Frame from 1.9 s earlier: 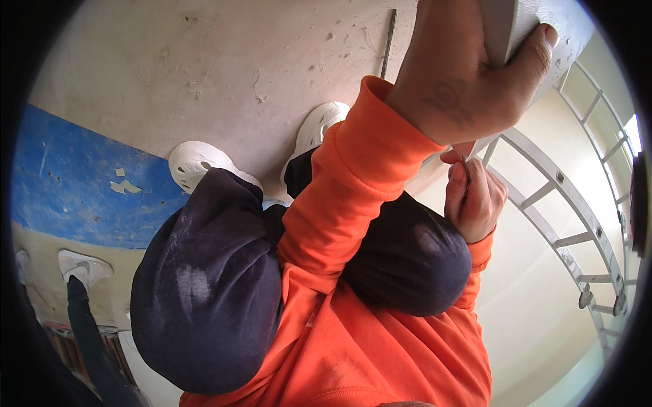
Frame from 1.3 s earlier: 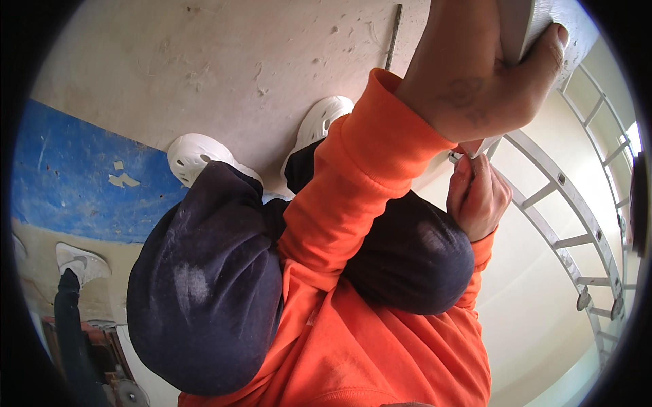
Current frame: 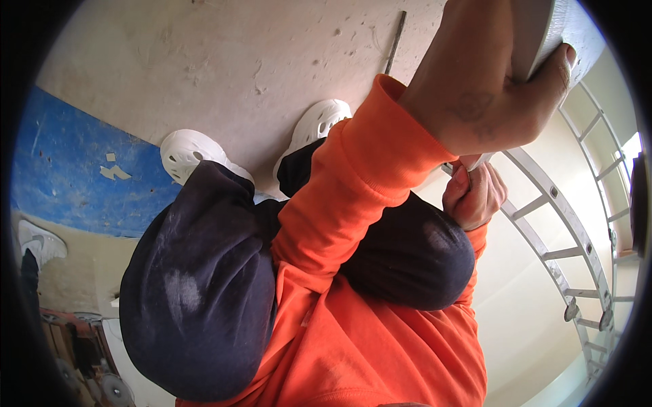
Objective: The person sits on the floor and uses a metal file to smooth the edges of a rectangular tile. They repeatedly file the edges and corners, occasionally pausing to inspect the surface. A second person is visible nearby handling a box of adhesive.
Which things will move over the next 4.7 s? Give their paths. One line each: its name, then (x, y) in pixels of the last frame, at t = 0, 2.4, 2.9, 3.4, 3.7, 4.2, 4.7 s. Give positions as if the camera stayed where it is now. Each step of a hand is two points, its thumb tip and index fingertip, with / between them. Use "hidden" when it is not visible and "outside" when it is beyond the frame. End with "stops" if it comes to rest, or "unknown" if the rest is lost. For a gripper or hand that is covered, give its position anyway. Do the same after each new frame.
black and orange utility knife: (469, 177) (477, 162) (476, 162) (476, 166) (476, 165) (473, 159) (471, 160)

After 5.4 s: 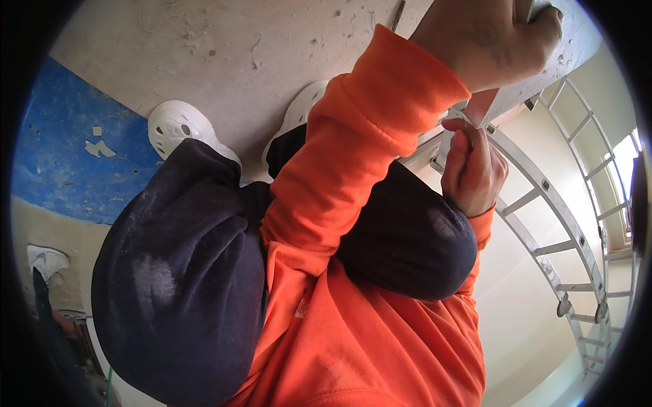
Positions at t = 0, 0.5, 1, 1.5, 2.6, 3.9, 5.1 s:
black and orange utility knife: (470, 138) (477, 137) (477, 136) hidden (478, 139) (473, 131) (542, 133)
right hand: (453, 125)/(451, 117) (462, 128)/(458, 111) (461, 125)/(455, 109) (444, 122)/(439, 115) (463, 129)/(459, 114) (456, 118)/(452, 114) (543, 135)/(553, 124)

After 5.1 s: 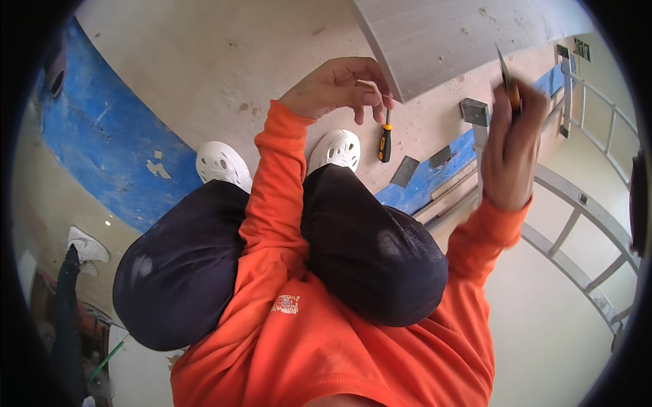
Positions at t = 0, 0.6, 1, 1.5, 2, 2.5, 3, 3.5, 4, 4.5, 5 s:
metal file with black and yellow handle: (387, 122) (387, 122) (388, 90) (449, 135) (394, 121) (391, 130) (389, 127) (370, 102) (384, 105) (358, 125) (398, 133)
black and orange utility knife: (511, 94) (480, 15) stops
left hand: (372, 96)/(388, 83) (336, 66)/(333, 71) (383, 95)/(381, 92) (322, 82)/(335, 78) (342, 61)/(344, 74) (341, 69)/(342, 80) (329, 58)/(337, 77) (298, 33)/(308, 54) (318, 42)/(326, 61) (299, 62)/(324, 53) (430, 152)/(434, 133)
right hand: (504, 89)/(508, 72) (453, 72)/(467, 70) (380, 104)/(388, 102) (438, 174)/(433, 165) (416, 149)/(426, 145) (416, 149)/(437, 148) (418, 151)/(434, 154) (397, 134)/(416, 141) (406, 133)/(421, 139) (380, 169)/(383, 149) (406, 179)/(423, 151)

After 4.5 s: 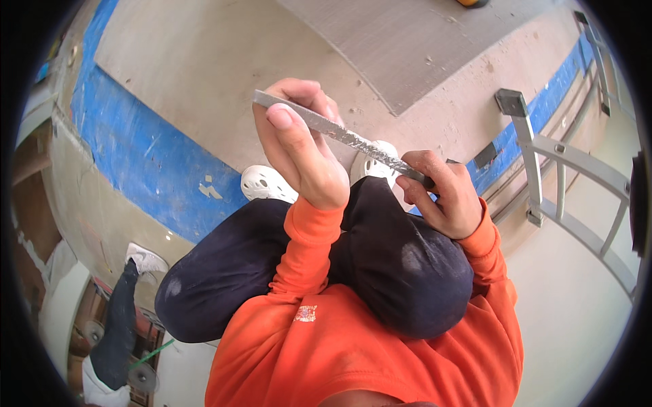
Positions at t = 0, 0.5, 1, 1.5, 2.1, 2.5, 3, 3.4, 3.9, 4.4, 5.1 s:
metal file with black and yellow handle: (367, 148) (421, 146) (448, 140) (399, 128) (382, 141) stops
black sandpaper piece: (453, 175) (453, 175) (453, 175) (446, 159) (406, 137) (404, 133) (398, 143) (400, 139) (390, 149) (399, 133) (402, 131)
left hand: (276, 111)/(306, 90) (440, 167)/(440, 146) (477, 176)/(471, 171) (389, 140)/(386, 130) (376, 154)/(369, 155) (374, 156)/(367, 157) stops
right hand: (399, 187)/(400, 167) (433, 193)/(444, 163) (450, 186)/(453, 175) (439, 162)/(446, 157) (400, 137)/(404, 134) (394, 138)/(399, 137) (390, 141)/(393, 140) (387, 140)/(393, 141) (390, 134)/(395, 134) (387, 135)/(392, 134) (398, 131)/(399, 126)

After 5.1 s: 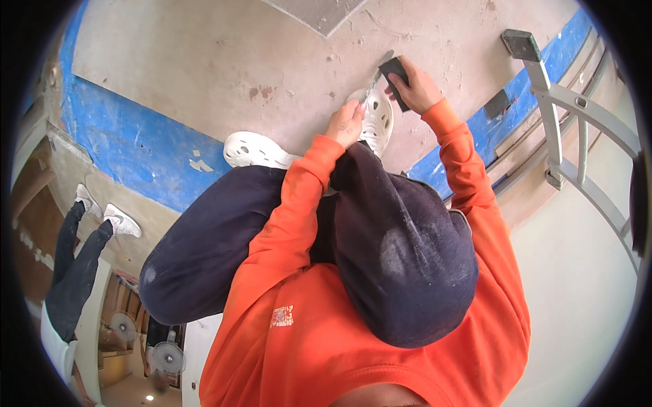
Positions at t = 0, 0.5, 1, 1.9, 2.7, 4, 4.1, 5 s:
metal file with black and yellow handle: (370, 88) (380, 90) (380, 91) (378, 95) (376, 93) (378, 98) (379, 94) (376, 101)
black sandpaper piece: (395, 77) (380, 105) (387, 104) (391, 97) (399, 92) (395, 88) (389, 104) (395, 103)
left hand: (363, 104)/(358, 114) (368, 108)/(365, 116) (371, 115)/(369, 117) (371, 120)/(367, 112) (369, 111)/(371, 124) (370, 114)/(366, 118) (372, 114)/(367, 118) (369, 123)/(365, 112)
right hand: (389, 77)/(391, 72) (394, 105)/(379, 88) (399, 107)/(378, 88) (403, 101)/(387, 84) (390, 88)/(396, 83) (380, 86)/(397, 88) (380, 88)/(396, 90) (380, 99)/(395, 95)

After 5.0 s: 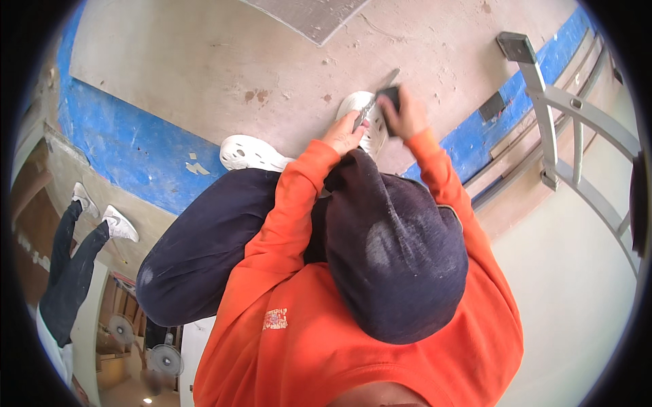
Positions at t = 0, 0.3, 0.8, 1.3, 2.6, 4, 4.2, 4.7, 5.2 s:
metal file with black and yellow handle: (371, 104) (379, 95) (373, 102) (493, 106) (345, 52) (367, 90) (373, 90) (357, 84) (327, 83)
black sandpaper piece: (389, 106) (372, 118) (403, 114) (464, 138) hidden hidden hidden hidden hidden
left hand: (364, 126)/(360, 115) (361, 124)/(360, 115) (366, 124)/(362, 121) (462, 129)/(467, 121) (293, 45)/(337, 12) (175, 55)/outside (170, 47)/outside (173, 39)/outside (135, 85)/(160, 31)
right hand: (374, 102)/(390, 98) (365, 102)/(381, 97) (397, 107)/(404, 102) (391, 148)/(385, 112) (399, 103)/(412, 100) (419, 110)/(444, 113) (424, 108)/(451, 113) (416, 102)/(440, 102) (417, 107)/(417, 81)

